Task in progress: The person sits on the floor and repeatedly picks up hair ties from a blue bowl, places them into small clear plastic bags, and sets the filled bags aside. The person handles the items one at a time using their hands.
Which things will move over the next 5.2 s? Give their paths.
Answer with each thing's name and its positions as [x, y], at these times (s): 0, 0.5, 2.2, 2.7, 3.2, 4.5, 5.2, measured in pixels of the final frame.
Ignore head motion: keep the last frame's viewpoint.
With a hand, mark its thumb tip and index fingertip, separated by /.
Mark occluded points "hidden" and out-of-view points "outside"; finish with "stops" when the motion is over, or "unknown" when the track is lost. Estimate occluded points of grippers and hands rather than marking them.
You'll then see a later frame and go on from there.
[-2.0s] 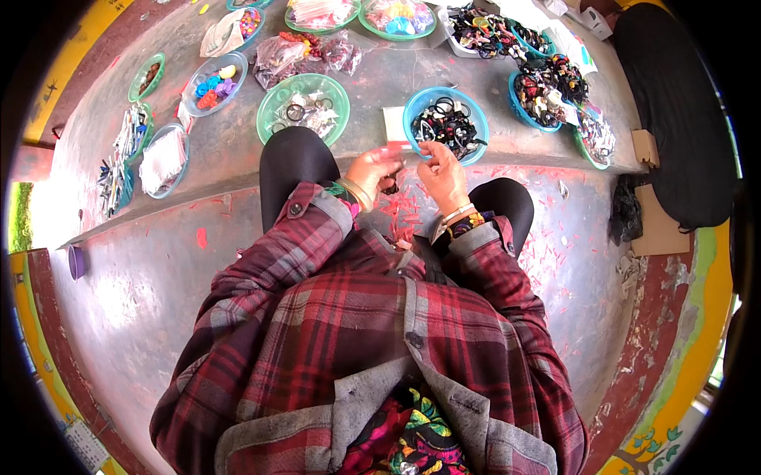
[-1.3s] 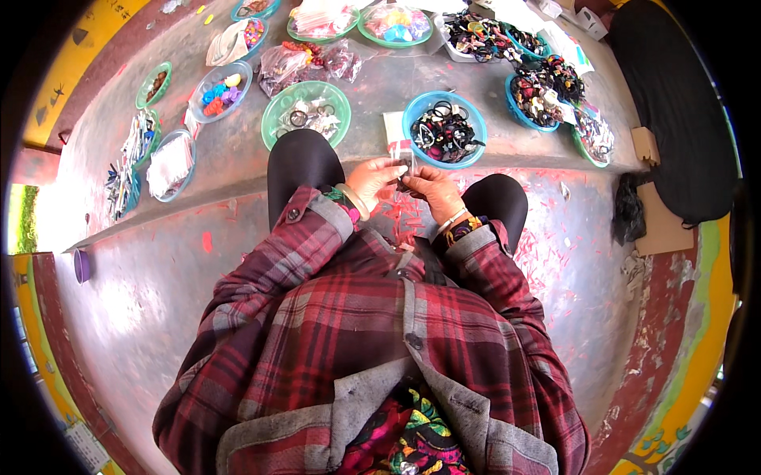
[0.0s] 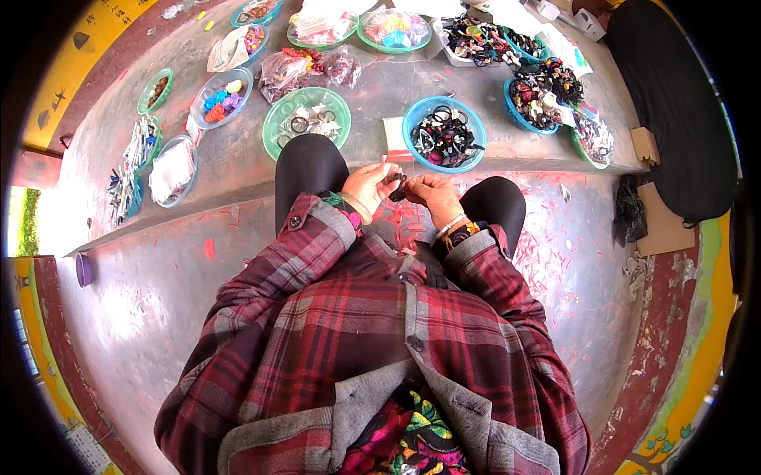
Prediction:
left hand: [383, 165]/[393, 165] [391, 168]/[400, 168] [394, 173]/[403, 170] [399, 189]/[404, 188] [401, 194]/[404, 195] [399, 190]/[403, 190] [400, 188]/[401, 188]
right hand: [411, 182]/[406, 185] [418, 174]/[414, 176] [423, 171]/[421, 164] [407, 189]/[409, 188] [408, 190]/[410, 190] [408, 187]/[407, 185] [411, 184]/[411, 182]

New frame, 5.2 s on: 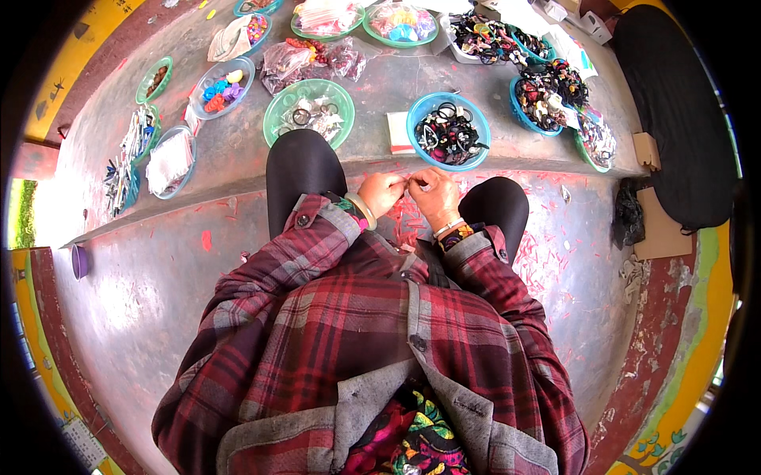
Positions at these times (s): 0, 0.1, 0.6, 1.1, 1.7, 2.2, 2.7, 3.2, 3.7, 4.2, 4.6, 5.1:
black hair tie with dark ornament: hidden hidden [384, 179] [375, 171] [378, 168] [378, 171] [383, 173] [399, 193] [407, 203] [416, 200] [409, 198] [406, 199]
small clear plastic bag: [405, 180] [405, 179] [382, 169] [372, 161] [375, 160] [377, 164] [382, 166] [399, 182] [411, 192] [418, 193] [411, 192] [409, 192]
left hand: [403, 185]/[405, 185] [404, 183]/[405, 182] [381, 161]/[387, 161] [369, 152]/[374, 152] [371, 155]/[377, 155] [374, 156]/[380, 157] [378, 160]/[383, 160] [391, 164]/[401, 165] [402, 171]/[411, 172] [414, 189]/[419, 182] [407, 179]/[413, 179] [407, 177]/[410, 177]
right hand: [415, 182]/[415, 180] [414, 180]/[414, 178] [430, 171]/[431, 170] [417, 183]/[416, 183] [424, 188]/[435, 168] [566, 226]/[567, 223] [576, 200]/[565, 191] [439, 184]/[434, 173] [426, 184]/[422, 181] stops

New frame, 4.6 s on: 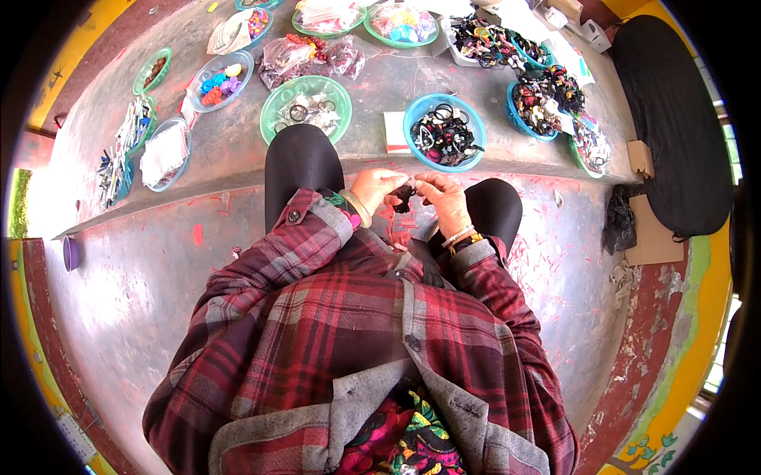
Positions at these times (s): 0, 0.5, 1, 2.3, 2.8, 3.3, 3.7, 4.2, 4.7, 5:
black hair tie with dark ornament: [404, 197] [401, 198] [401, 201] [401, 199] [401, 199] [403, 198] [409, 195] [408, 199] [371, 171] [337, 153]
small clear plastic bag: [407, 191] [404, 191] [403, 191] [402, 193] [403, 193] [405, 194] [410, 191] [410, 193] [372, 162] [316, 123]
left hand: [403, 179]/[408, 179] [402, 176]/[406, 176] [401, 178]/[405, 179] [397, 175]/[401, 177] [403, 178]/[407, 180] [399, 171]/[406, 178] [398, 162]/[406, 169] [408, 181]/[410, 185] [365, 154]/[368, 156] [311, 118]/[314, 117]

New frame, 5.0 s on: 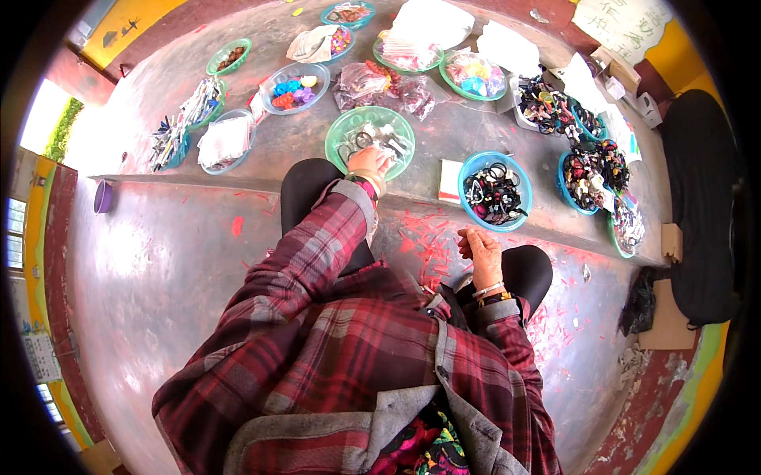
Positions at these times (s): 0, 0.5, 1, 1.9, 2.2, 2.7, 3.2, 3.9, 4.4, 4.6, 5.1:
black hair tie with dark ornament: [392, 188] [349, 153] [349, 153] [349, 153] [349, 153] [349, 153] hidden hidden hidden hidden hidden
small clear plastic bag: [378, 154] [355, 155] [355, 155] [355, 155] [355, 155] [355, 155] hidden hidden hidden hidden hidden
small clear plastic bag: hidden hidden hidden [436, 174] [438, 176] [442, 180] [479, 198] [453, 217] [458, 234] [454, 222] [464, 222]
left hand: [375, 149]/[377, 148] [419, 195]/[421, 197] [433, 191]/[433, 190] [429, 179]/[430, 180] [428, 181]/[430, 182] [430, 170]/[430, 170] [463, 197]/[464, 196] [446, 236]/[460, 207] [452, 229]/[449, 226] [451, 218]/[447, 216] [454, 236]/[452, 239]
right hand: [471, 231]/[461, 234] [453, 241]/[445, 247] [451, 253]/[447, 258] [455, 255]/[450, 260] [454, 256]/[449, 259] [453, 254]/[449, 259] [474, 231]/[469, 223] [458, 254]/[460, 249] [468, 243]/[465, 243] stops

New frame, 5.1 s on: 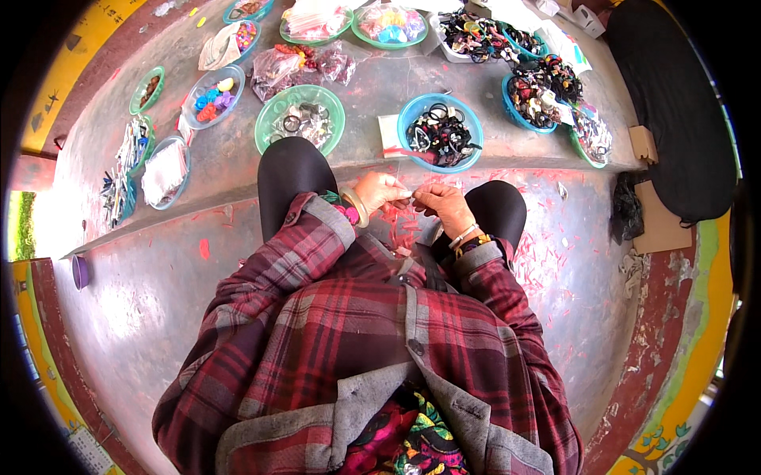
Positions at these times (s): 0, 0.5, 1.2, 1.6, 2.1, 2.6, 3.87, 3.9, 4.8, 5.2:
left hand: [407, 192]/[407, 195] [407, 194]/[407, 196] [408, 192]/[408, 193] [407, 188]/[407, 193] [407, 189]/[406, 192] [410, 197]/[404, 197] [408, 186]/[411, 189] [409, 186]/[411, 188] [408, 179]/[407, 183] [407, 177]/[408, 175]

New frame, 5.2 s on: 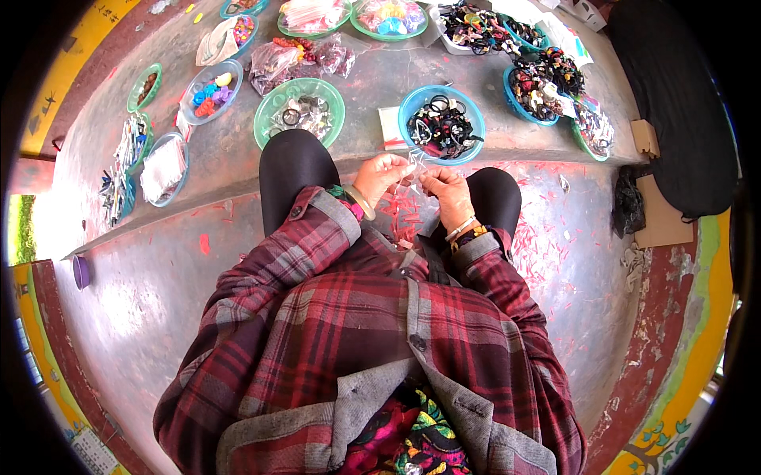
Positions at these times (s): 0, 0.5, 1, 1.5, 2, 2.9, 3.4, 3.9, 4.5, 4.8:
right hand: [424, 176]/[425, 181] [419, 180]/[421, 185] [419, 178]/[423, 183] [420, 180]/[419, 173] [428, 175]/[425, 178] [424, 180]/[421, 182] [420, 185]/[422, 186] [416, 189]/[417, 189] [429, 176]/[434, 166] [418, 186]/[418, 170]

